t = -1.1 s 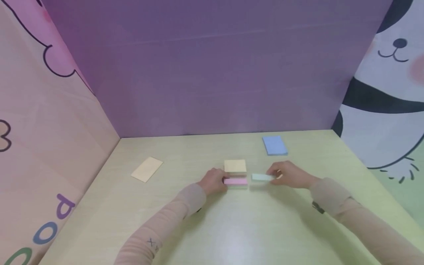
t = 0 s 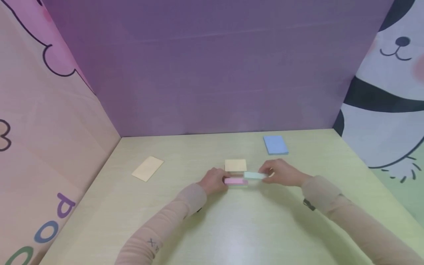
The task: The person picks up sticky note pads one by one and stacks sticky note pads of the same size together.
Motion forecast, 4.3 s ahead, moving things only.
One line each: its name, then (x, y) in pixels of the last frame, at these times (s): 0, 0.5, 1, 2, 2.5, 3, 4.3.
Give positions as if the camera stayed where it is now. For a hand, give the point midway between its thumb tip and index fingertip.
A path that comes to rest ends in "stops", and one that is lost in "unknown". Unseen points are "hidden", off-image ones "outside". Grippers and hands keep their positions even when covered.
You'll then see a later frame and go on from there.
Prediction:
narrow mint-green sticky note pad: (256, 175) (250, 176) (246, 177) (239, 178) stops
right hand: (262, 178) (256, 179) (252, 180) (246, 180) (244, 181) stops

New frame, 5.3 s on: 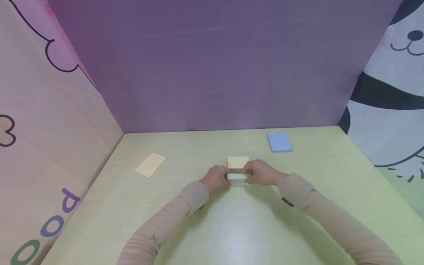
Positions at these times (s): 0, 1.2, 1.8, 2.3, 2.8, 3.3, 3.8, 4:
left hand: (231, 181) (231, 181) (231, 181) (230, 181) (224, 176) (228, 187) (231, 195) (230, 197)
right hand: (245, 179) (249, 182) (250, 182) (249, 181) (257, 179) (282, 154) (282, 142) (280, 143)

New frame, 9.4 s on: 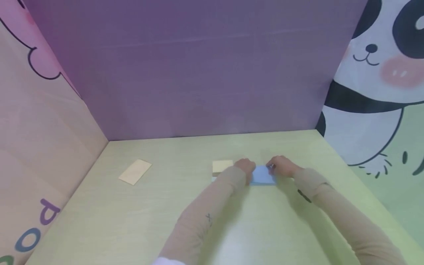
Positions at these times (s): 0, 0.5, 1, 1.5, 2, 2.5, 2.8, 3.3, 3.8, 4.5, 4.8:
left hand: (251, 175) (250, 175) (251, 178) (245, 155) (168, 143) (138, 158) (135, 172) (137, 176) stops

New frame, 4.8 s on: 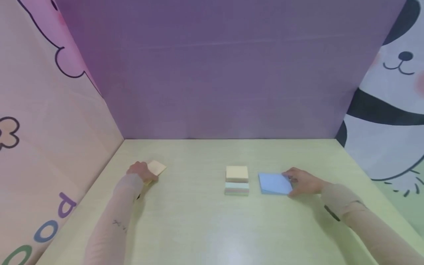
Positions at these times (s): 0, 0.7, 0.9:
large pale yellow sticky note pad: (154, 169) (159, 165) (163, 164)
left hand: (152, 175) (156, 169) (160, 167)

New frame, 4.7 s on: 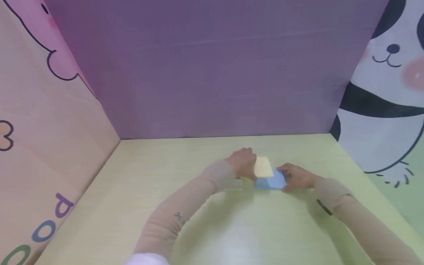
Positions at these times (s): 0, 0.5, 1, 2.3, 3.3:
large blue sticky note pad: (272, 180) (276, 183) (280, 182) (284, 184) hidden
large pale yellow sticky note pad: (260, 167) (266, 174) (267, 176) (274, 178) (273, 178)
left hand: (254, 173) (260, 179) (262, 180) (268, 182) (261, 182)

